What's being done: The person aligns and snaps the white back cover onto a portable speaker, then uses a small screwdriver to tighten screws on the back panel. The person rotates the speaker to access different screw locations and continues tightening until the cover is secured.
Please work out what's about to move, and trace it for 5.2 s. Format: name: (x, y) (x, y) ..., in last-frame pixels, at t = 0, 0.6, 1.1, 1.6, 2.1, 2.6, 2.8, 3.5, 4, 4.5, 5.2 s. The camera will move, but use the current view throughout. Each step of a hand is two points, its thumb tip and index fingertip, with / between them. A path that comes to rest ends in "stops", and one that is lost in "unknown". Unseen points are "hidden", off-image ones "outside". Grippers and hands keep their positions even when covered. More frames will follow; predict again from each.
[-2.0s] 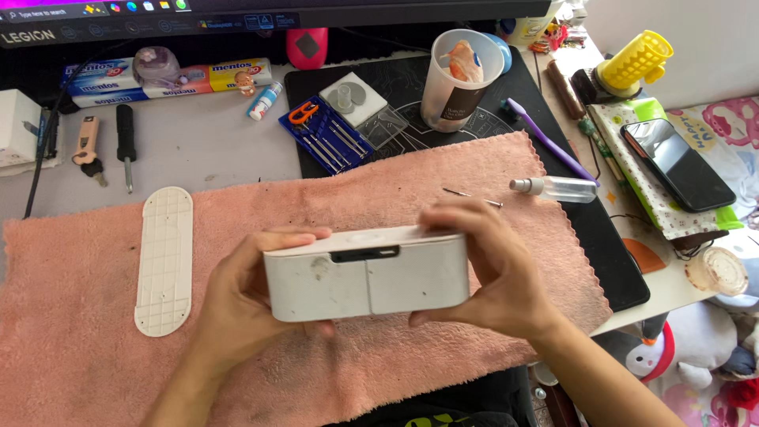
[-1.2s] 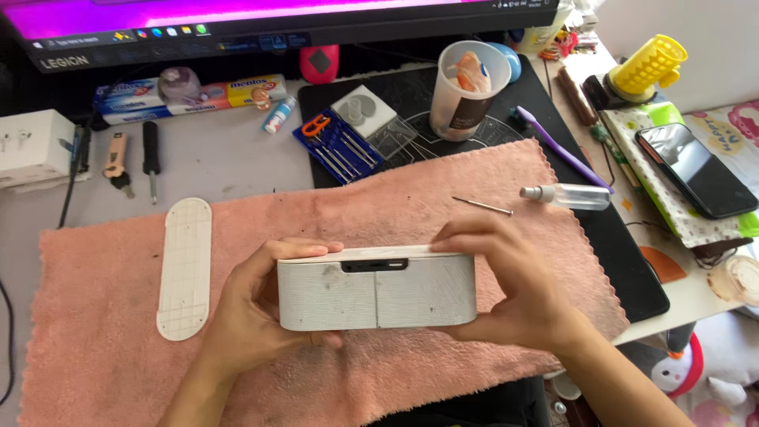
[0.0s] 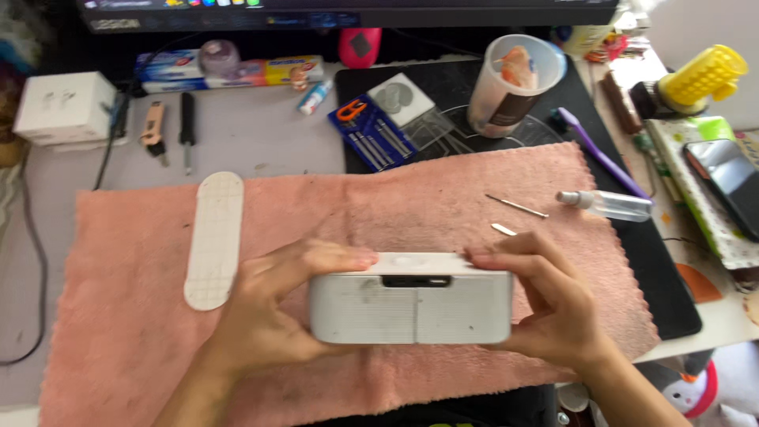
white portable speaker body: (410, 301) (425, 300) (429, 297) (413, 283) (400, 261) (412, 252) (434, 249) (399, 268) (398, 272) (398, 272) (430, 260)
white oval back cover: (215, 241) (215, 241) (215, 241) (215, 241) (215, 241) (215, 241) (215, 241) (210, 235) (326, 231) (441, 222) (529, 202)
left hand: (375, 325)/(367, 265) (379, 333)/(368, 261) (348, 297)/(376, 241) (374, 308)/(346, 244) (346, 199)/(349, 161) (365, 259)/(348, 212) (328, 296)/(309, 243) (191, 287)/(137, 233) (236, 252)/(252, 223) (363, 264)/(346, 182) (415, 299)/(451, 168)
right hand: (468, 332)/(481, 255) (481, 353)/(520, 251) (447, 363)/(480, 271) (473, 326)/(493, 244) (430, 279)/(408, 236) (445, 305)/(443, 219) (466, 289)/(458, 213) (439, 301)/(412, 234) (438, 302)/(431, 181) (488, 261)/(494, 194) (554, 247)/(599, 183)

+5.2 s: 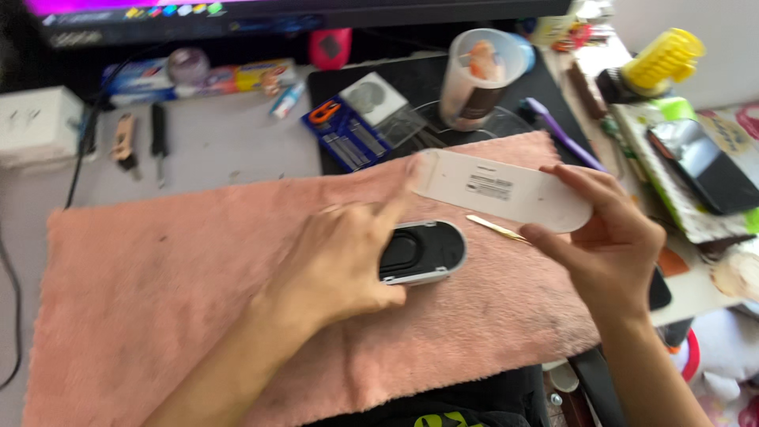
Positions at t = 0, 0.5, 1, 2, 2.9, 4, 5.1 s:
white portable speaker body: (406, 253) (352, 268) (355, 255) (399, 309) (383, 299) (383, 281) (377, 240)
white oval back cover: (500, 191) (481, 195) (484, 193) (414, 269) (386, 267) (383, 274) (383, 277)
left hand: (395, 292)/(421, 162) (341, 229)/(287, 169) (315, 268)/(304, 238) (307, 255)/(365, 257) (335, 316)/(319, 276) (338, 310)/(322, 250) (323, 287)/(310, 252)
right hand: (524, 232)/(562, 168) (507, 244)/(562, 181) (514, 244)/(575, 181) (461, 306)/(460, 244) (432, 301)/(433, 223) (461, 289)/(465, 210) (466, 291)/(517, 184)

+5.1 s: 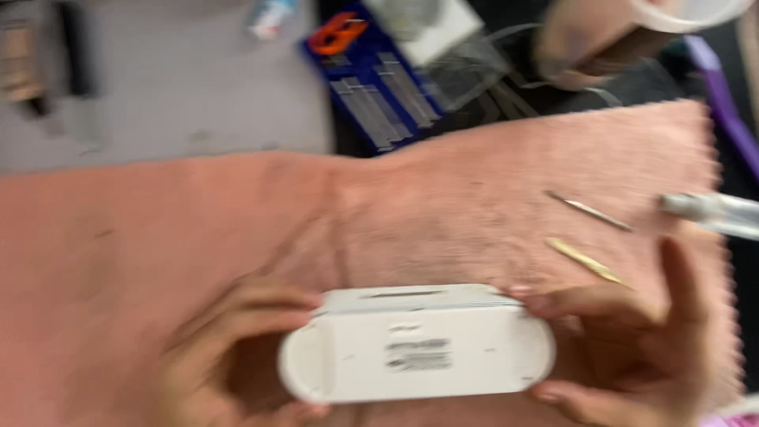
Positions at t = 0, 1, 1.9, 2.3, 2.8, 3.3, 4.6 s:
white portable speaker body: (415, 304) (429, 354) (420, 394) (418, 353) (406, 378) (400, 373) (411, 418)
white oval back cover: (417, 353) (437, 341) (420, 367) (415, 313) (435, 250) (430, 237) (421, 371)
left hand: (327, 406)/(308, 321) outside/(279, 337) outside/(292, 389) outside/(289, 313) outside/(287, 296) outside/(277, 288) outside/(296, 362)
right hand: (540, 398)/(680, 251) (591, 360)/(667, 304) (545, 388)/(619, 310) (563, 329)/(574, 271) (574, 289)/(547, 270) (538, 294)/(535, 290) (496, 424)/(500, 360)

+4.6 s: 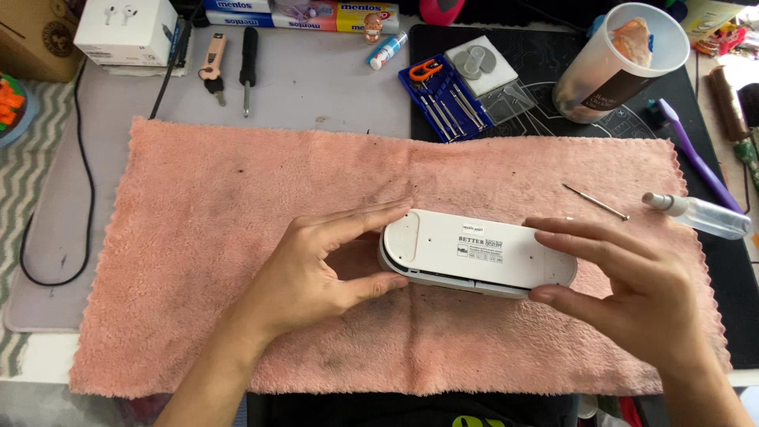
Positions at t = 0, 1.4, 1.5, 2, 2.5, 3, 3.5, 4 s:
left hand: (404, 287)/(410, 209) (414, 275)/(435, 232) (411, 273)/(434, 231) (466, 307)/(488, 236) (475, 279)/(482, 174) (349, 146)/(368, 129) (462, 185)/(461, 160) (464, 162)/(476, 152)
right hand: (534, 299)/(537, 239) (544, 278)/(542, 244) (542, 277)/(541, 244) (573, 197)/(572, 179) (518, 94)/(516, 99) (507, 97)/(512, 101) (478, 182)/(478, 192) (504, 145)/(514, 154)

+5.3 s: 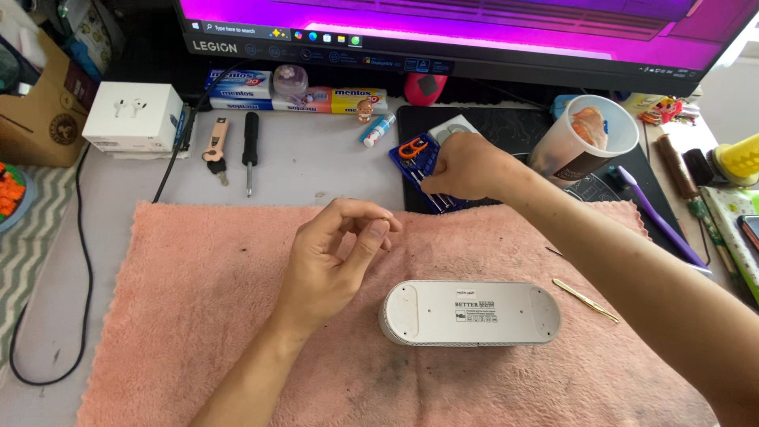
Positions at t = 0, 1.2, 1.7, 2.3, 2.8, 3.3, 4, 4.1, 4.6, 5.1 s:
small silver precision screwdriver: hidden (506, 241) (460, 250) (450, 247) (427, 262) (420, 264) (420, 262) (420, 260) (427, 261) (418, 261)
tiny dark screw: hidden (415, 262) (417, 269) (412, 266) (417, 275) (410, 283) (404, 282) stops
left hand: (386, 227)/(390, 222) (414, 281)/(409, 263) (418, 282)/(420, 264) (413, 278)/(415, 265) (420, 287)/(419, 277) (411, 297)/(413, 284) (395, 290)/(408, 285) stops
right hand: (424, 187)/(456, 193) (510, 258)/(532, 241) (446, 260)/(457, 240) (447, 246)/(439, 215) (424, 266)/(404, 229) (412, 274)/(401, 252) (410, 274)/(403, 258) (409, 275)/(402, 258) (415, 272)/(408, 255) (410, 277)/(417, 270)

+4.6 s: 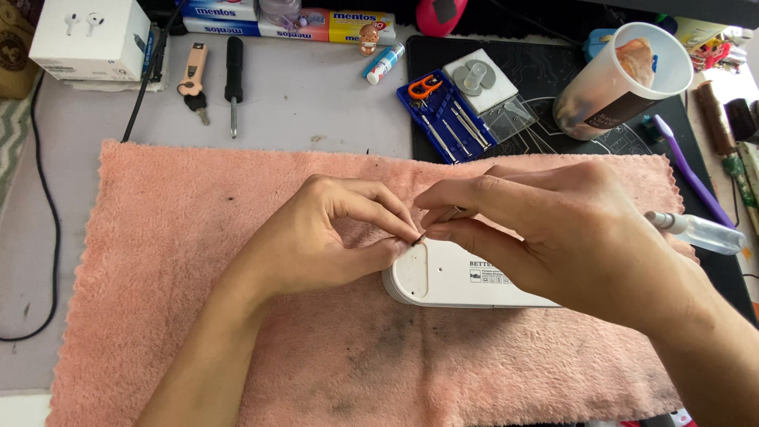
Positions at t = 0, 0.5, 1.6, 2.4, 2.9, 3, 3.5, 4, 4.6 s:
small silver precision screwdriver: (448, 217) (436, 217) hidden hidden (555, 46) (555, 55) (522, 101) (515, 94) (525, 93)
left hand: (402, 252)/(419, 244) (405, 254)/(419, 243) (427, 320)/(419, 249) (427, 311)/(401, 257) (448, 322)/(456, 243) (458, 320)/(465, 241) (456, 309)/(469, 237) stops
right hand: (433, 230)/(425, 210) (425, 237)/(433, 229) (449, 229)/(451, 240) (488, 205)/(479, 243) (567, 52)/(544, 74) (558, 65)/(549, 86) (503, 108)/(508, 115) (502, 111)/(504, 115) (513, 116)/(505, 112)

